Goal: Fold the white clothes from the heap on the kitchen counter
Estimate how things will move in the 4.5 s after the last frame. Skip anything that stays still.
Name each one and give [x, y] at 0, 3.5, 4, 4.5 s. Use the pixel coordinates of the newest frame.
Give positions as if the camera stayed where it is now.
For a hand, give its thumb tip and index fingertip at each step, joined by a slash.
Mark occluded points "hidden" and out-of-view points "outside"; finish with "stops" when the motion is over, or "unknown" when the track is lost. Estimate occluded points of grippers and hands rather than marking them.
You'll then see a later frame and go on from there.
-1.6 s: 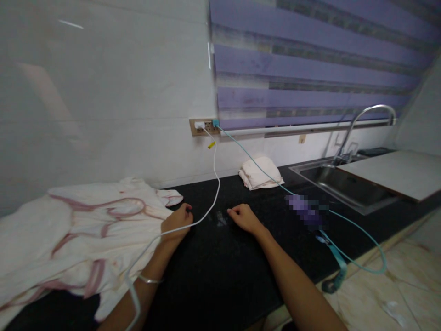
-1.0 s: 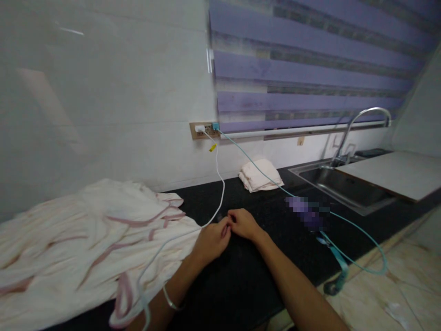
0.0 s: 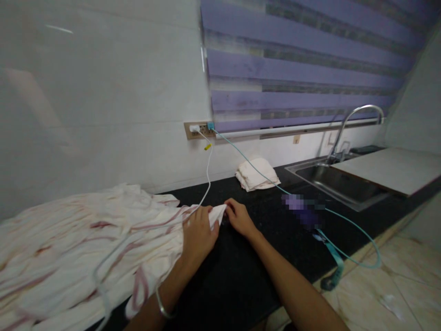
white long-sleeved shirt with pink trim: [145, 253] [218, 239] stops
right hand: [227, 208]/[223, 209] [234, 209]/[233, 212] [227, 221]/[224, 209] [242, 207]/[245, 203]

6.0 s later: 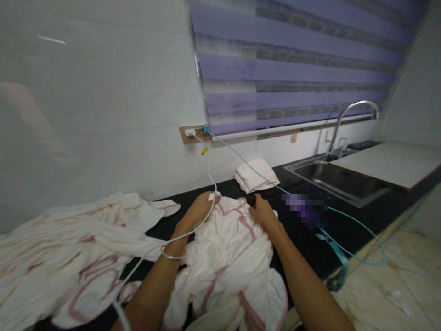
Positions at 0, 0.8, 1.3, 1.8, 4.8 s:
white long-sleeved shirt with pink trim: [224, 262] [227, 258] [224, 258] [225, 259] [229, 252]
right hand: [253, 210]/[254, 199] [258, 197]/[261, 185] [248, 203]/[243, 195] [247, 211]/[245, 207] [232, 319]/[229, 309]

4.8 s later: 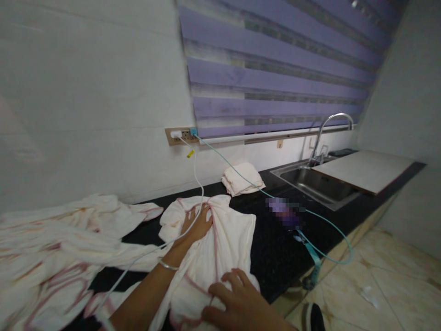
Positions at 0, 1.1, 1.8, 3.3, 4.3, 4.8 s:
white long-sleeved shirt with pink trim: [210, 257] [218, 265] [212, 267] [222, 268] [219, 273] [215, 272]
left hand: [211, 216]/[211, 207] [214, 216]/[213, 207] [214, 216]/[213, 207] [215, 217]/[215, 207] [218, 239]/[219, 238] unknown
right hand: [206, 326]/[204, 316] [299, 289]/[284, 282] [219, 305]/[221, 258] [260, 208]/[267, 202] [232, 234]/[234, 220] [231, 235]/[234, 217]

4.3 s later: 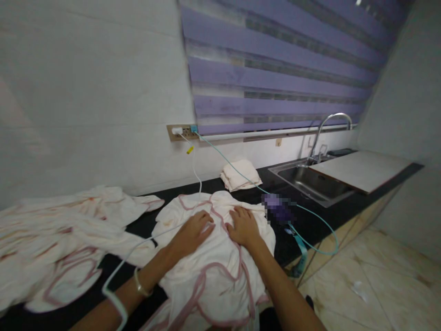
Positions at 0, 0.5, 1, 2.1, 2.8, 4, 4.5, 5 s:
white long-sleeved shirt with pink trim: [214, 259] [210, 259] [209, 259] [206, 263] [207, 265] [211, 261] [206, 261] [209, 263]
right hand: [227, 226]/[230, 213] [226, 226]/[230, 211] [226, 226]/[230, 211] [226, 226]/[228, 213] [228, 236]/[230, 221] [259, 239]/[250, 229] [222, 226]/[225, 219] unknown

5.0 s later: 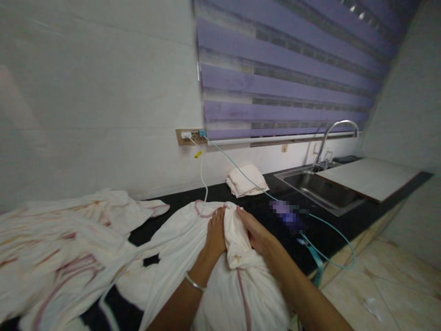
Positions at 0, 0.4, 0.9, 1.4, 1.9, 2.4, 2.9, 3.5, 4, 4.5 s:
left hand: [227, 226]/[224, 209] [226, 222]/[225, 209] [233, 220]/[224, 208] [223, 218]/[215, 210] [209, 214]/[199, 208] [231, 223]/[228, 217] [229, 224]/[223, 212] [227, 224]/[223, 213] [225, 224]/[220, 211] [227, 222]/[220, 211]

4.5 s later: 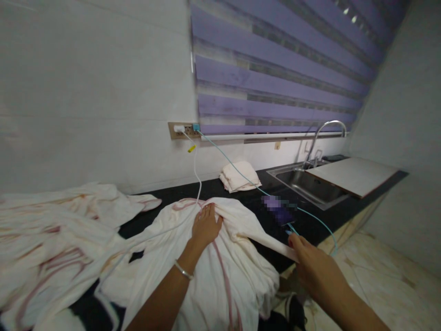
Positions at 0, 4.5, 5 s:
white long-sleeved shirt with pink trim: [208, 267] [218, 254] [219, 253]
left hand: [219, 216]/[212, 205] [231, 220]/[232, 215] [231, 225]/[234, 216]

